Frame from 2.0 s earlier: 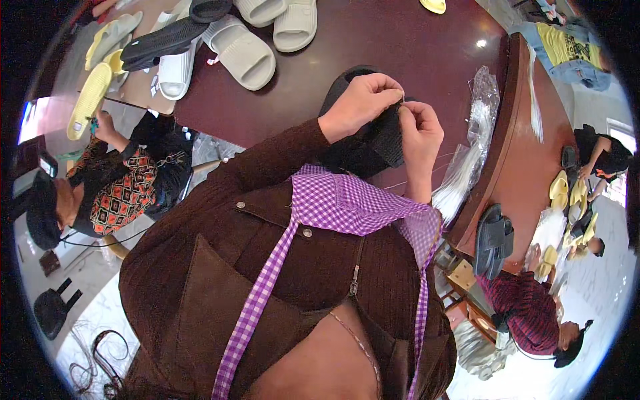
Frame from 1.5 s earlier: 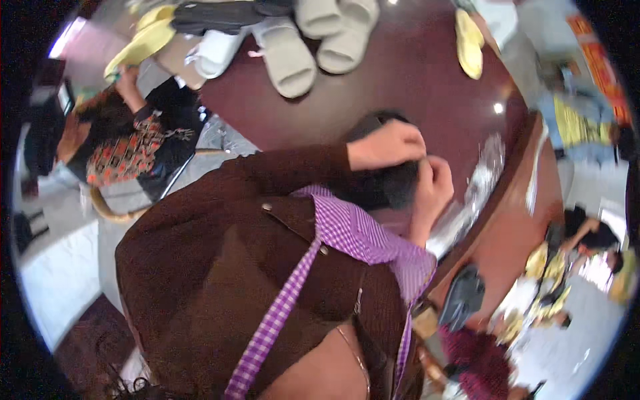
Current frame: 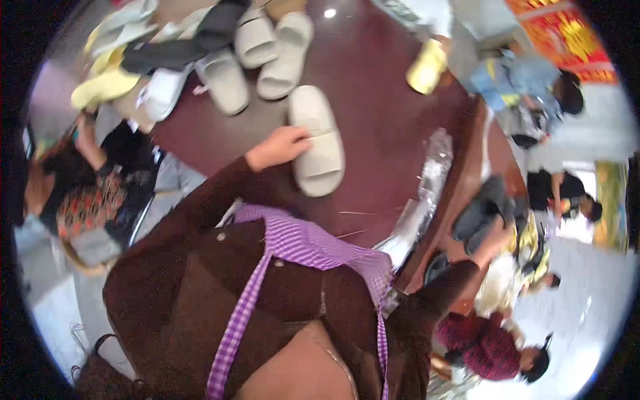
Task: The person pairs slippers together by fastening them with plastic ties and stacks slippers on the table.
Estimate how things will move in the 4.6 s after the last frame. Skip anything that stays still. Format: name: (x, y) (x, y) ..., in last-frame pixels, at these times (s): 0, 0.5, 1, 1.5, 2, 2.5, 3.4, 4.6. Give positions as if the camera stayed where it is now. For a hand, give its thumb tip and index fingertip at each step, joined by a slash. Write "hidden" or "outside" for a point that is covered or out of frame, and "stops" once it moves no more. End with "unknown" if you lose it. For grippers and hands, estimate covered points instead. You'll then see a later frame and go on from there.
beige slipper: (316, 140) (330, 149) (350, 179) (379, 196) (381, 171) (319, 147) (320, 163) (324, 159)
beige slipper: (223, 80) (223, 80) (227, 76) (263, 134) (348, 187) stops
thin clear plastic tie: hidden hidden hidden hidden hidden hidden (362, 223) (336, 197)
left hand: (311, 143)/(309, 140) (337, 159)/(338, 157) (216, 70)/(205, 73) (243, 123)/(242, 121) (309, 143)/(312, 142) (288, 153)/(290, 146) (296, 169)/(299, 157) (330, 202)/(336, 193)
right hand: (497, 217)/(497, 217) (369, 180)/(366, 175) (393, 201)/(388, 199) (424, 219)/(419, 210) (438, 185)/(432, 177) (397, 196)/(395, 194) (394, 211)/(391, 212) (345, 204)/(348, 201)

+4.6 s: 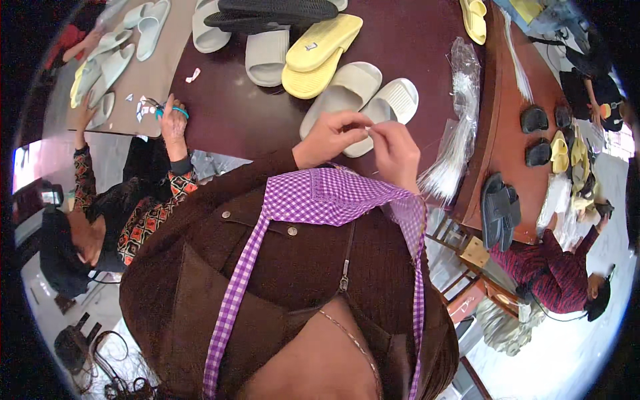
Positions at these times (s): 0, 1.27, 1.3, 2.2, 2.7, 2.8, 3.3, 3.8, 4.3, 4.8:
beige slipper: (342, 97) (342, 97) (342, 97) (342, 97) (342, 97) (342, 97) (342, 97) (346, 101) (349, 96) (367, 82)
thin clear plastic tie: (368, 128) (385, 111) (389, 111) (393, 128) (384, 129) (384, 129) (381, 127) (391, 95) (369, 77) (389, 70)
left hand: (363, 134)/(368, 124) (358, 109)/(357, 116) (359, 109)/(357, 116) (360, 145)/(355, 150) (348, 146)/(343, 149) (346, 145)/(341, 148) (343, 146)/(335, 147) (348, 107)/(342, 113) (355, 101)/(349, 104) (367, 84)/(366, 82)
right hand: (379, 132)/(381, 128) (411, 112)/(411, 108) (416, 109)/(416, 106) (422, 104)/(423, 104) (420, 105)/(421, 105) (418, 106)/(420, 105) (417, 107)/(419, 107) (414, 88)/(415, 87) (378, 75)/(377, 73) (400, 72)/(400, 71)

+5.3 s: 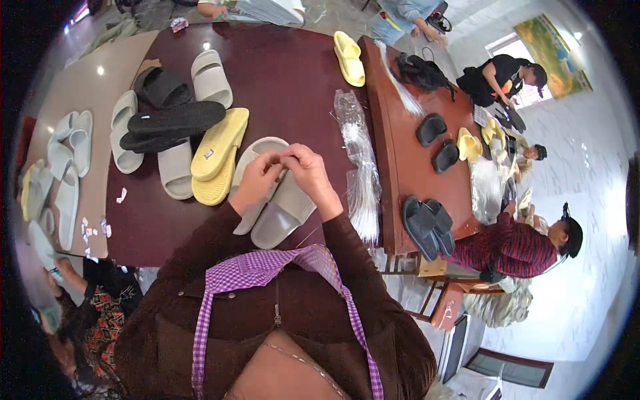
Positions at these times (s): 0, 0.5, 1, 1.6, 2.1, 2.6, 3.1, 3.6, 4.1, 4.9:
beige slipper: (256, 180) (248, 187) (240, 194) (240, 197) (242, 198) (261, 193) (271, 219) (243, 188) (406, 153) (400, 143)
beige slipper: (284, 208) (273, 224) (261, 233) (243, 244) (227, 255) (298, 242) (285, 245) (269, 198) (425, 150) (418, 167)
thin clear plastic tie: (279, 158) (295, 159) (290, 163) (287, 171) (287, 174) (286, 154) hidden hidden hidden hidden
left hand: (280, 164)/(282, 159) (284, 165)/(288, 163) (283, 167)/(288, 168) (280, 172)/(284, 177) (280, 174)/(282, 180) (274, 168)/(276, 157) (213, 293)/(303, 84) unknown
right hand: (287, 160)/(286, 157) (300, 165)/(300, 161) (295, 169)/(295, 167) (292, 173)/(292, 172) (292, 178)/(292, 176) (294, 160)/(294, 156) (271, 206)/(281, 200) (291, 190)/(298, 192) (434, 151)/(439, 148) (258, 220)/(255, 216)

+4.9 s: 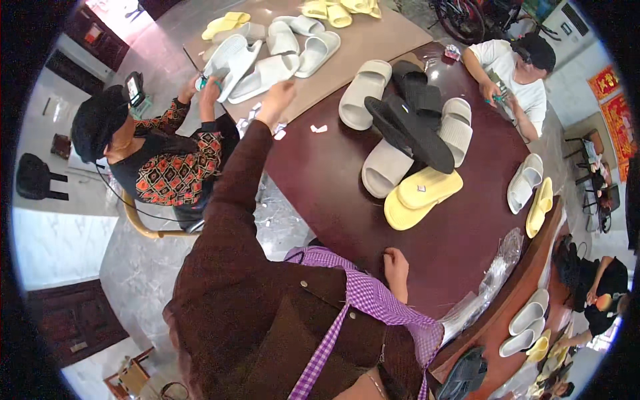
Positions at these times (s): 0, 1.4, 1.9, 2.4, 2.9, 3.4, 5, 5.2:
beige slipper: (264, 77) (423, 223) (336, 143) (308, 143) stops
pair of beige slippers: hidden (285, 78) (285, 78) (281, 77) (349, 92) (419, 233) (431, 269) (433, 268)
yellow slipper: (410, 210) (410, 210) (410, 210) (410, 210) (410, 210) (410, 210) (394, 200) (389, 213)
yellow slipper: (430, 187) (430, 187) (430, 187) (430, 187) (430, 187) (430, 187) (435, 194) (432, 205)
left hand: (294, 85)/(292, 81) (420, 248)/(427, 245) (351, 155)/(355, 143) (294, 69)/(287, 60) (347, 117)/(345, 114) (411, 280)/(414, 271) (377, 185)/(393, 197) (374, 204)/(392, 218)
right hand: (392, 254)/(393, 249) (397, 264)/(400, 251) (380, 260)/(380, 249) (377, 257)/(376, 251) (376, 258)/(376, 251) (435, 282)/(422, 264) (426, 307)/(425, 301) (420, 294)/(422, 288)

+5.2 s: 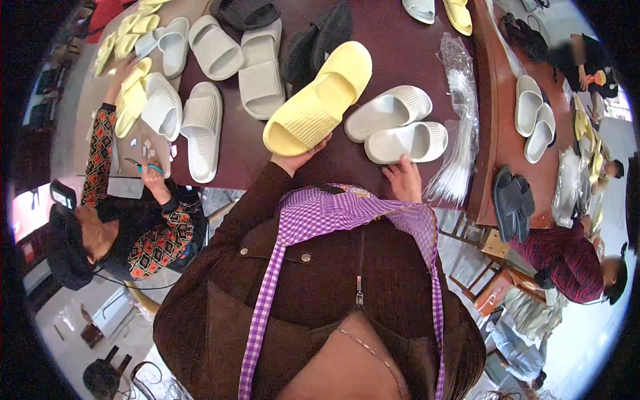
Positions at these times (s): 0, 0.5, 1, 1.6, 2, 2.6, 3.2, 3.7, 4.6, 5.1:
pair of beige slippers: (397, 126) (438, 117) (548, 147) stops
yellow slipper: (307, 115) (313, 127) (320, 126) (334, 121) (306, 101) (321, 95) (322, 111) (331, 116) (351, 114) (349, 113)
yellow slipper: (342, 77) (344, 90) (363, 91) (387, 135) (423, 147) (392, 111) stops
thin clear plastic tie: hidden hidden hidden hidden hidden hidden hidden hidden (441, 123) (412, 139)
left hand: (291, 120)/(317, 116) (295, 129)/(320, 129) (305, 127)/(329, 129) (299, 123)/(311, 123) (271, 82)/(279, 82) (286, 81)/(295, 84) (297, 96)/(304, 97) (314, 76)/(316, 68) (336, 139)/(337, 118) (370, 144)/(371, 136)
right hand: (405, 156)/(403, 150) (469, 142)/(469, 132) (511, 135)/(508, 130) (414, 140)/(407, 134) (460, 146)/(459, 140) (364, 111)/(370, 104) (427, 149)/(430, 147) (466, 262)/(468, 264) (436, 125)/(437, 128) (406, 145)/(404, 147)

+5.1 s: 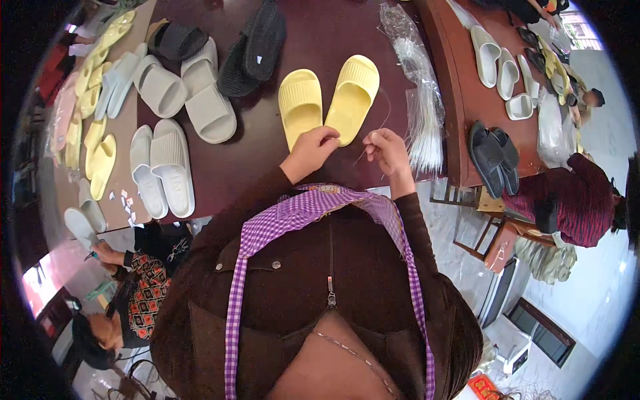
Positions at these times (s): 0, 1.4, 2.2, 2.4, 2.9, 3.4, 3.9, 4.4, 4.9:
yellow slipper: (351, 100) (351, 100) (351, 100) (351, 100) (351, 100) (351, 100) (346, 103) (348, 114) (342, 124)
nested pair of grey slippers: hidden hidden (275, 92) (275, 92) (275, 92) (285, 86) (241, 110) stops
thin clear plastic tie: (378, 125) (335, 143) (337, 162) (337, 160) (339, 114) (330, 121) (332, 124) stops
left hand: (334, 142)/(334, 134) (315, 132)/(323, 134) (321, 160)/(325, 165) (322, 153)/(326, 158) (324, 120)/(326, 123) (318, 117)/(322, 120) (315, 117)/(321, 119) (310, 126)/(317, 125) (308, 126)/(315, 126)
right hand: (373, 133)/(371, 135) (346, 141)/(343, 148) (344, 146)/(350, 152) (345, 141)/(349, 148) (352, 101)/(357, 107) (359, 77)/(360, 75) (350, 46)/(348, 42) (374, 78)/(373, 82) (371, 92)/(372, 96)

